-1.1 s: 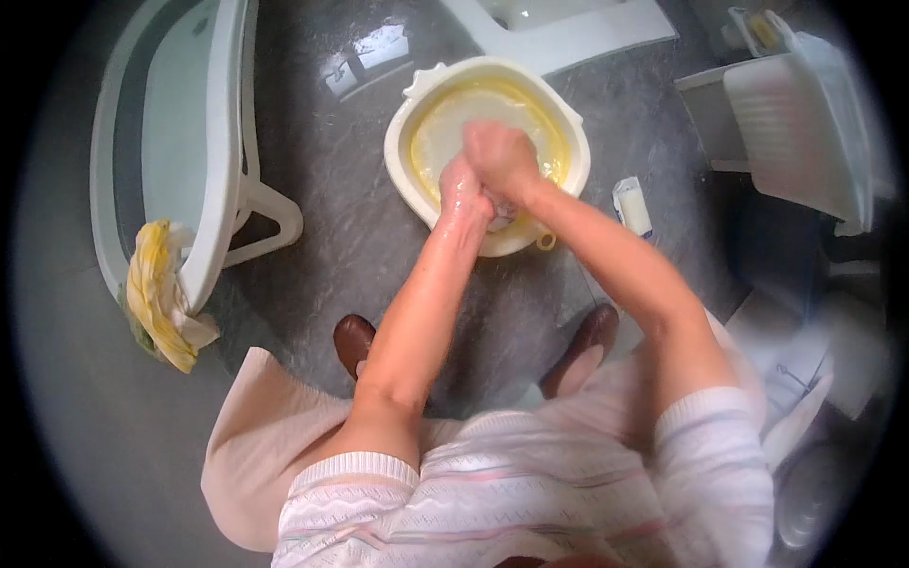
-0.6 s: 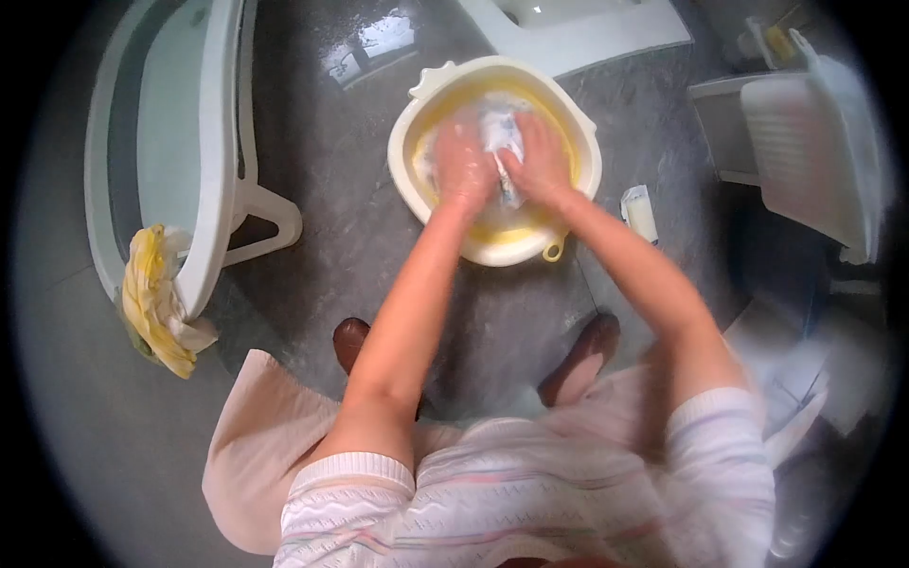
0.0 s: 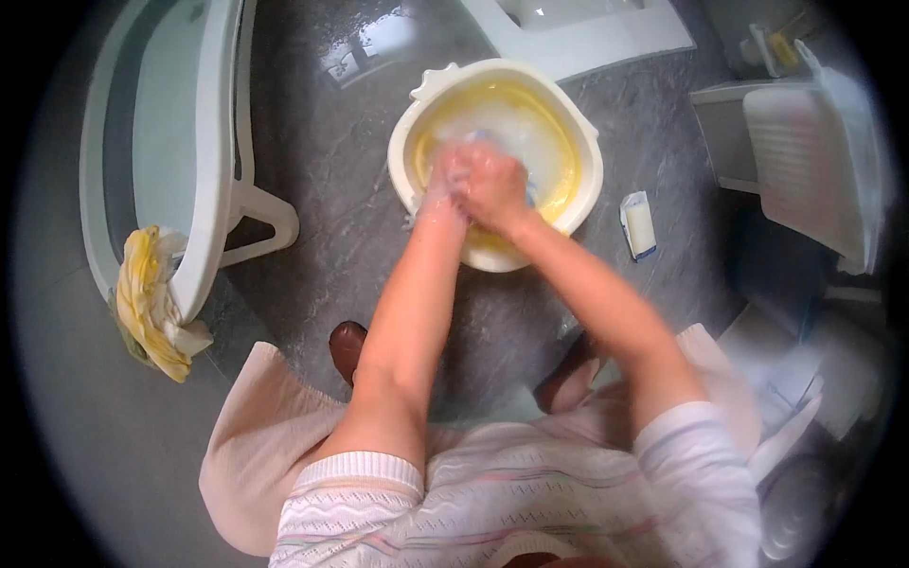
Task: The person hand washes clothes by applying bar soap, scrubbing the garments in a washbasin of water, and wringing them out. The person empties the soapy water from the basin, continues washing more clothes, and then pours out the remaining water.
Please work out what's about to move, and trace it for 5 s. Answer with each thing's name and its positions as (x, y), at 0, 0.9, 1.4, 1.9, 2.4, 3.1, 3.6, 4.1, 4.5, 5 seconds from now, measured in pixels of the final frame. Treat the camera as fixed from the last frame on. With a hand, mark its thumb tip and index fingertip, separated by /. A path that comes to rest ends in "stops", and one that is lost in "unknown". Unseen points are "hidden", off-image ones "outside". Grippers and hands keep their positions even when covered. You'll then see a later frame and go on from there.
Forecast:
white and blue garment: (480, 151) (495, 126) (504, 155) (457, 190) (493, 143) (497, 139) (480, 151) (475, 145) (480, 142) (505, 137)
left hand: (473, 134)/(479, 125) (481, 105)/(479, 111) (498, 167)/(492, 148) (456, 148)/(472, 147) (478, 134)/(453, 122) (469, 137)/(444, 118) (470, 130)/(462, 121) (461, 131)/(466, 133) (449, 125)/(438, 121) (477, 133)/(493, 157)
right hand: (453, 163)/(458, 158) (512, 100)/(516, 101) (517, 165)/(520, 145) (475, 167)/(467, 146) (498, 149)/(507, 133) (512, 148)/(529, 126) (482, 137)/(490, 130) (478, 152)/(486, 144) (503, 162)/(516, 131) (531, 158)/(521, 132)

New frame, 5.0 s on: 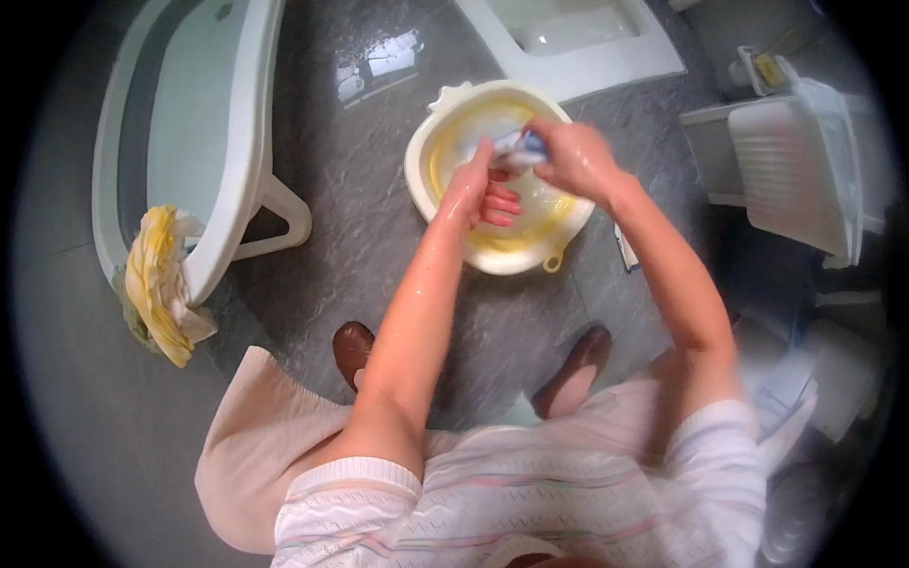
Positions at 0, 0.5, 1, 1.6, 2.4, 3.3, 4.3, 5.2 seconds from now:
white and blue garment: (517, 149) (529, 185) (558, 160) (517, 152) (596, 166) (416, 45) (418, 34) (406, 36)
white and yellow washbasin: (501, 176) (501, 176) (501, 176) (501, 176) (501, 176) (505, 171) (523, 105) (564, 28)
left hand: (491, 145)/(503, 168) (517, 155)/(530, 160) (543, 143)/(576, 130) (549, 181)/(532, 185) (626, 170)/(622, 167) (446, 71)/(406, 62) (453, 62)/(415, 49) (442, 64)/(407, 48)
right hand: (540, 168)/(532, 145) (568, 194)/(536, 174) (594, 125)/(551, 107) (500, 148)/(508, 142) (576, 86)/(614, 104) (484, 266)/(475, 235) (551, 156)/(546, 152) (643, 48)/(623, 36)

